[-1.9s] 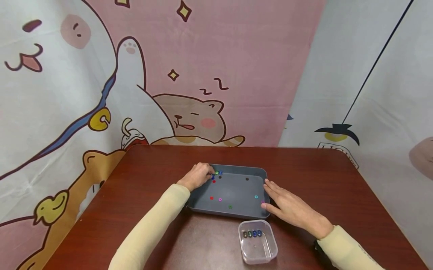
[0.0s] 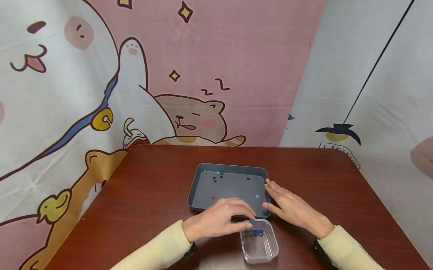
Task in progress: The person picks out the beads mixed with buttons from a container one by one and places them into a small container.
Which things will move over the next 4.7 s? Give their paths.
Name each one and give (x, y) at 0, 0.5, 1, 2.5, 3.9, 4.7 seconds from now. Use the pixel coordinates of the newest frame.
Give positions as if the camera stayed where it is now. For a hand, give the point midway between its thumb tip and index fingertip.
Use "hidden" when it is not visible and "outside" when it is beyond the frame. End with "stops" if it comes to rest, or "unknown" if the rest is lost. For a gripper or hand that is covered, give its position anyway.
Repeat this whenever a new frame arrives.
blue glass marble: (252, 222) (255, 234) hidden (254, 238) stops
left hand: (259, 224) (262, 236) (261, 240) (226, 173) (225, 176) (225, 179)
right hand: (269, 197) (269, 196) (269, 197) (271, 236) (267, 237) (267, 238)

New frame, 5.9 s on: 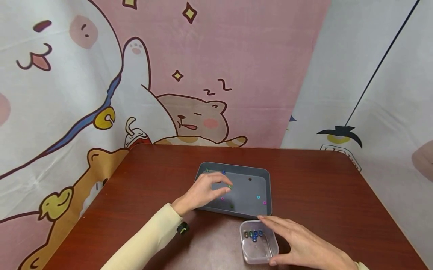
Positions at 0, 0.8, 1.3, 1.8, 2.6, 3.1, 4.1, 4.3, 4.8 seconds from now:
green glass marble: (230, 187) (247, 215) (255, 234) (255, 242) (244, 241) stops
left hand: (236, 189) (253, 217) (261, 236) (262, 245) (255, 226) (237, 176) (230, 171) (231, 172) (232, 174)

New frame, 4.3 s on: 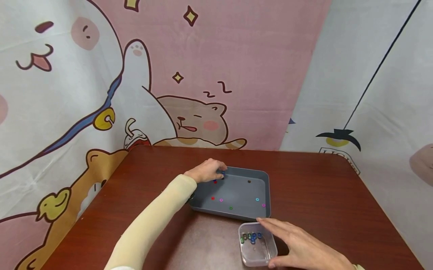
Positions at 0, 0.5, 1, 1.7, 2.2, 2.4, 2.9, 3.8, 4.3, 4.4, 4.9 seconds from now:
blue glass marble: hidden (222, 174) (222, 174) (222, 175) hidden hidden hidden (233, 178) (240, 193) (242, 198) (253, 221)
left hand: (230, 174) (231, 176) (230, 176) (229, 179) (228, 179) (228, 180) (229, 179) (238, 180) (245, 196) (247, 200) (258, 223)

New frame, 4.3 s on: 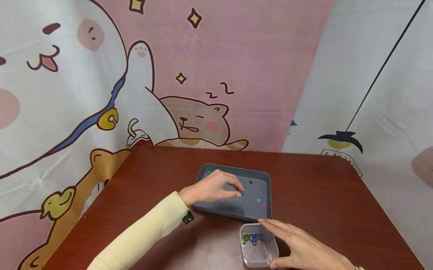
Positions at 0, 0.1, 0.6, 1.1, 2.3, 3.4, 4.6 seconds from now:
blue glass marble: (242, 194) (243, 199) (255, 222) (261, 247) (257, 244) stops
left hand: (247, 196) (249, 200) (260, 223) (266, 249) (236, 194) (221, 173) (219, 176)

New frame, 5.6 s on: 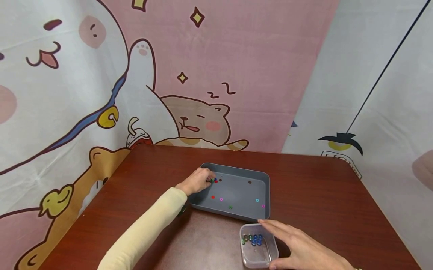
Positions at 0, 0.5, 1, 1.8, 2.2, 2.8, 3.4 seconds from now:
green glass marble: (212, 181) (213, 181) (214, 181) (224, 182) (234, 191) (250, 210) (261, 232)
left hand: (218, 181) (219, 183) (219, 183) (230, 184) (240, 193) (255, 213) (266, 233)

